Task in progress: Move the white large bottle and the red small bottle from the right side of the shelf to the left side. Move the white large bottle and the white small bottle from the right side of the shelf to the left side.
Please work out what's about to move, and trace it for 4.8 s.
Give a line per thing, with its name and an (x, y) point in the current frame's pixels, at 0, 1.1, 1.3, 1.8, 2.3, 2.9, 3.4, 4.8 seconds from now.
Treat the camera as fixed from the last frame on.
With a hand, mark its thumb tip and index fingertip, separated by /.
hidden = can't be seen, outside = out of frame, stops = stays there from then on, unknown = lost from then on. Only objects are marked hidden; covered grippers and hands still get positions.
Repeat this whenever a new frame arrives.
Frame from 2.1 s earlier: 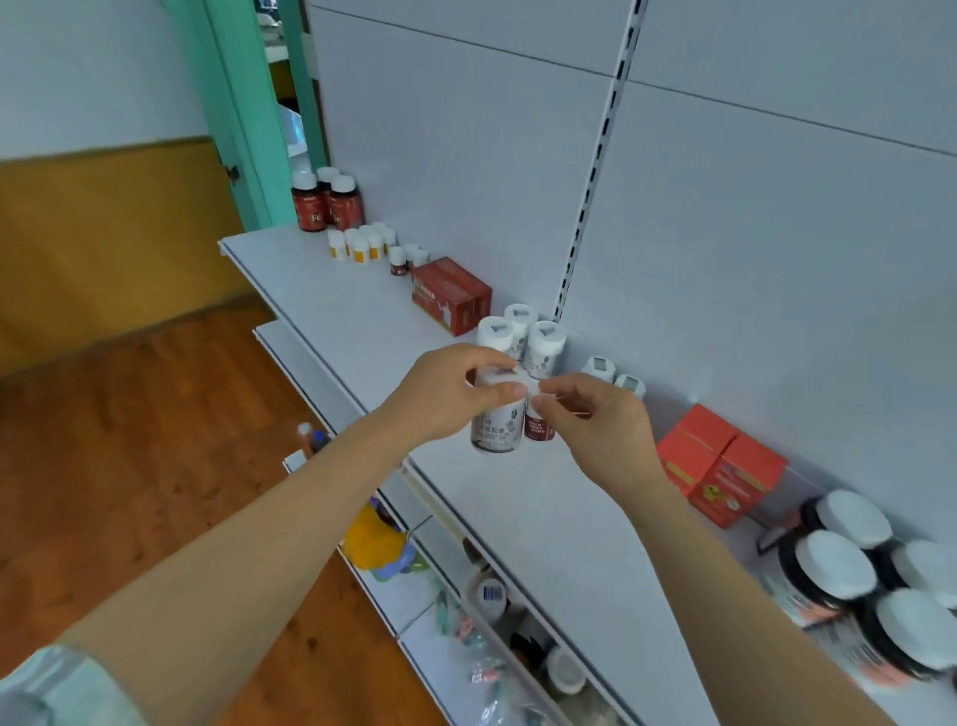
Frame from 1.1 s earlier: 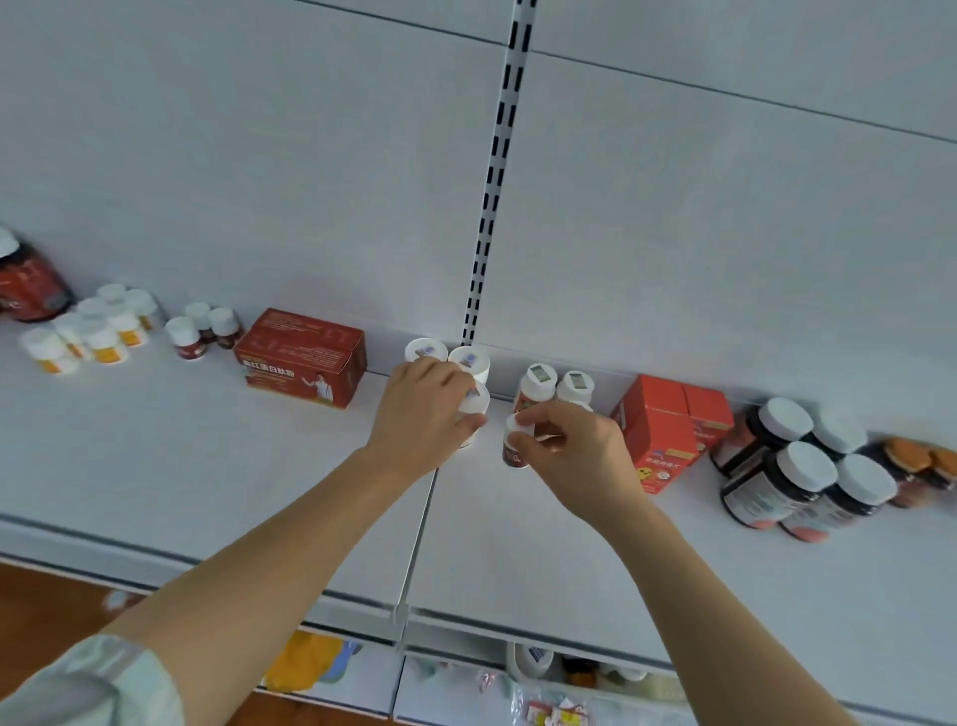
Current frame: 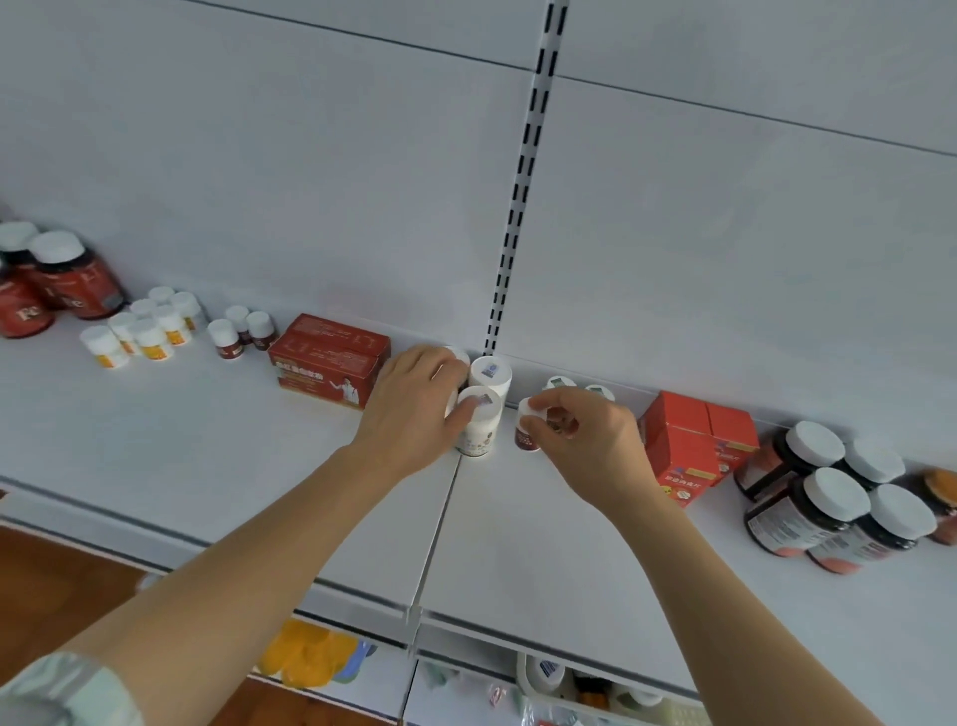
small red bottle with white cap: (528, 427) (140, 365) (164, 345) (181, 347) (183, 330) (166, 335) (148, 339) hidden
left hand: (470, 396)/(457, 377) (100, 381)/(109, 360) (123, 353)/(133, 339) (157, 325)/(162, 319) (149, 327)/(161, 322) (190, 336)/(209, 313) (362, 452)/(401, 391) outside
right hand: (532, 421)/(537, 406) (210, 362)/(214, 355) (226, 352)/(223, 349) (251, 357)/(244, 358) (249, 349)/(248, 346) (237, 349)/(265, 330) (385, 492)/(485, 469) outside

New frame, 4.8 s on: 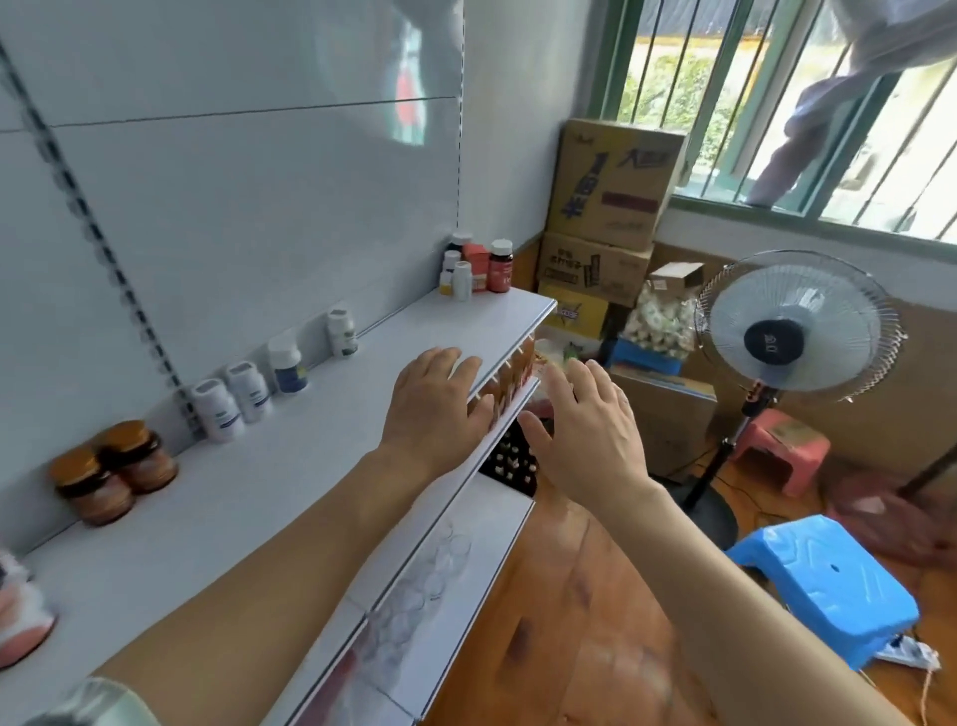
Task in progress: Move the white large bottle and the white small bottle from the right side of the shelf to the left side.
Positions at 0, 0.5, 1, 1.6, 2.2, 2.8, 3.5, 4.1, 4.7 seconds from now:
white bottle with green and brown label: (462, 280) (462, 280) (462, 280) (464, 279) (461, 260) (452, 264) (473, 262) (439, 278) (432, 279)
small white bottle with yellow label: (446, 281) (446, 281) (446, 281) (442, 276) (439, 271) (423, 285) (448, 294) (405, 309) (390, 324)
left hand: (487, 392)/(473, 359) (487, 305)/(470, 289) (455, 274)/(447, 268) (444, 285)/(446, 278) (436, 265)/(434, 261) (420, 271)/(409, 269) (443, 278)/(435, 279) (400, 290)/(392, 291) (385, 305)/(378, 306)
right hand: (524, 409)/(551, 361) (526, 307)/(530, 279) (491, 263)/(487, 248) (467, 275)/(467, 268) (460, 252)/(452, 246) (450, 256)/(432, 255) (457, 257)/(443, 255) (429, 273)/(410, 273) (414, 280)/(416, 275)

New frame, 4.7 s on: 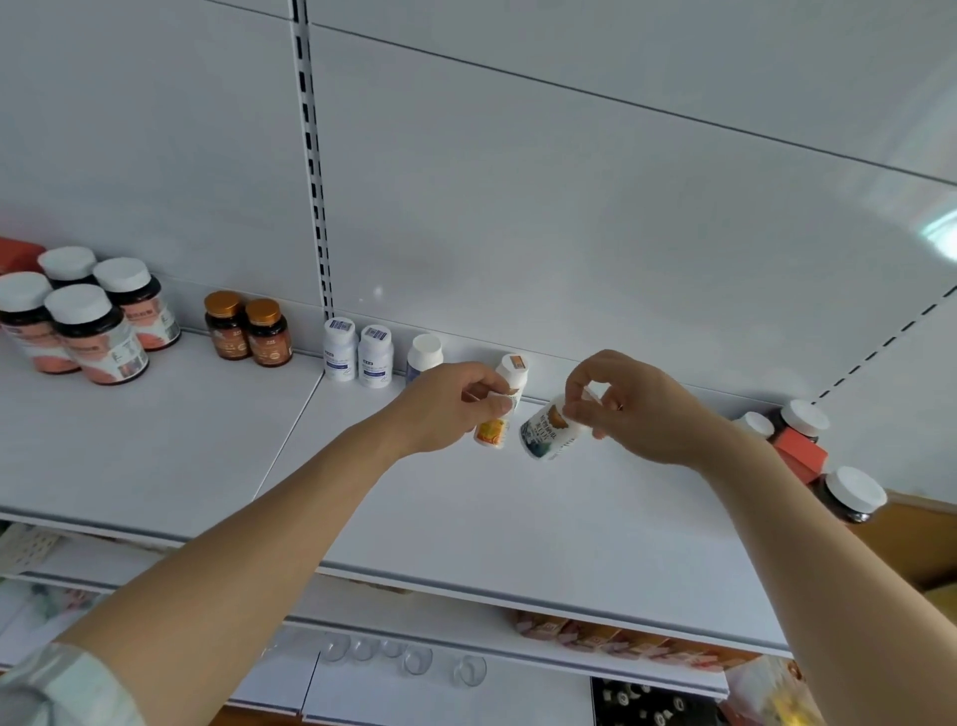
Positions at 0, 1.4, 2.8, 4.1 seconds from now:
white bottle with green and brown label: (550, 428) (540, 393) (547, 389) (547, 389)
small white bottle with yellow label: (493, 424) (496, 387) (151, 375) outside
left hand: (509, 399)/(509, 393) (498, 380)/(499, 366) (158, 362)/(158, 340) outside
right hand: (564, 406)/(571, 404) (548, 403)/(547, 381) (209, 380)/(226, 327) outside

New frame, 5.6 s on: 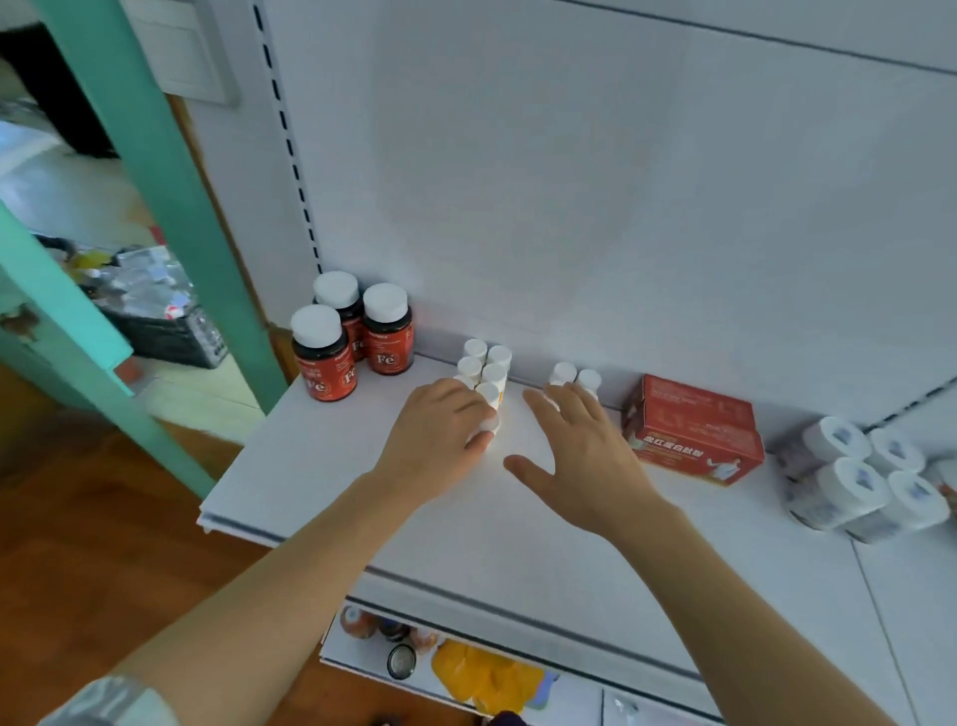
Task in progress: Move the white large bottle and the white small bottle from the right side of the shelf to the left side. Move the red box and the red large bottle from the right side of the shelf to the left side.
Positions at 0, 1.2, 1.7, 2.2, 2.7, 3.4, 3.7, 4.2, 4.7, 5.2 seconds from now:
left hand: (482, 434)/(483, 423) (593, 447)/(589, 412) outside outside outside outside outside outside outside outside
right hand: (510, 455)/(533, 389) (596, 492)/(643, 430) outside outside outside outside outside outside outside outside

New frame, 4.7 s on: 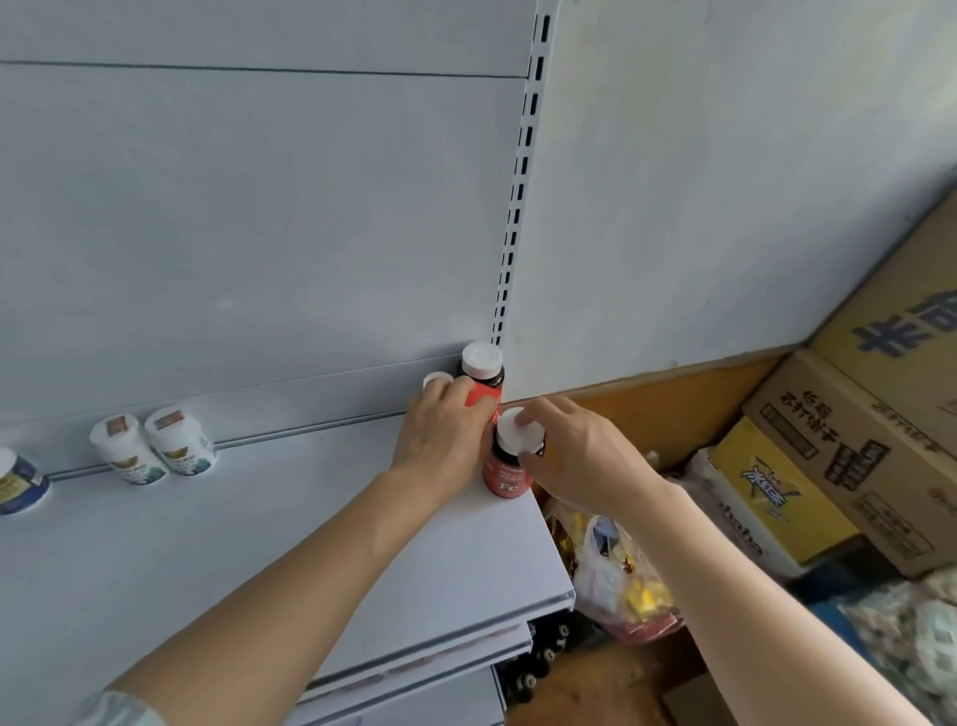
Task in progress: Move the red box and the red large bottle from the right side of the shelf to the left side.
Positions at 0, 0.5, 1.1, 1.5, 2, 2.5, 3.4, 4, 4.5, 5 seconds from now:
red box with yellow cartoon figure: (484, 404) (470, 436) (272, 496) outside outside outside outside outside outside outside
large red Fe bottle with white cap: (510, 455) (520, 452) (337, 457) outside outside outside outside outside outside outside
left hand: (477, 427)/(474, 421) (459, 421)/(468, 403) (247, 460)/(249, 428) outside outside outside outside outside outside outside
right hand: (528, 454)/(522, 421) (523, 442)/(529, 410) (329, 423)/(325, 394) outside outside outside outside outside outside outside

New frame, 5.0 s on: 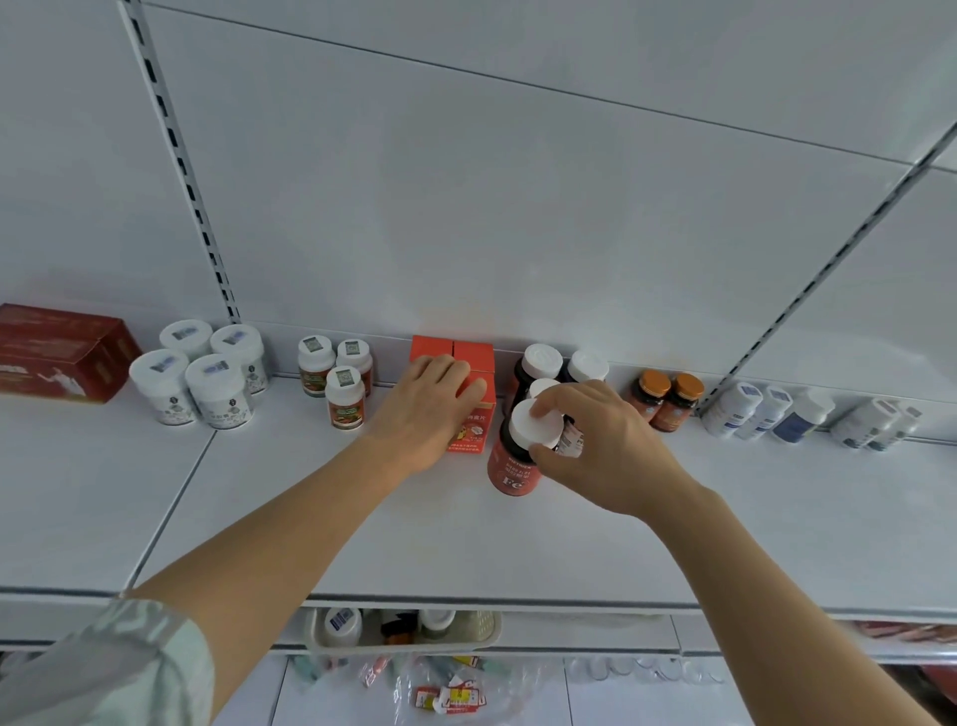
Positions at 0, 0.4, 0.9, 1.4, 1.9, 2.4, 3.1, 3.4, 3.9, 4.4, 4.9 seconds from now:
large red Fe bottle with white cap: (520, 449) (550, 447) (415, 464) outside outside outside outside outside outside outside outside
left hand: (447, 420)/(466, 388) (475, 416)/(471, 368) (345, 426)/(336, 389) outside outside outside outside outside outside outside outside
right hand: (539, 447)/(538, 412) (552, 431)/(550, 398) (436, 428)/(425, 392) outside outside outside outside outside outside outside outside

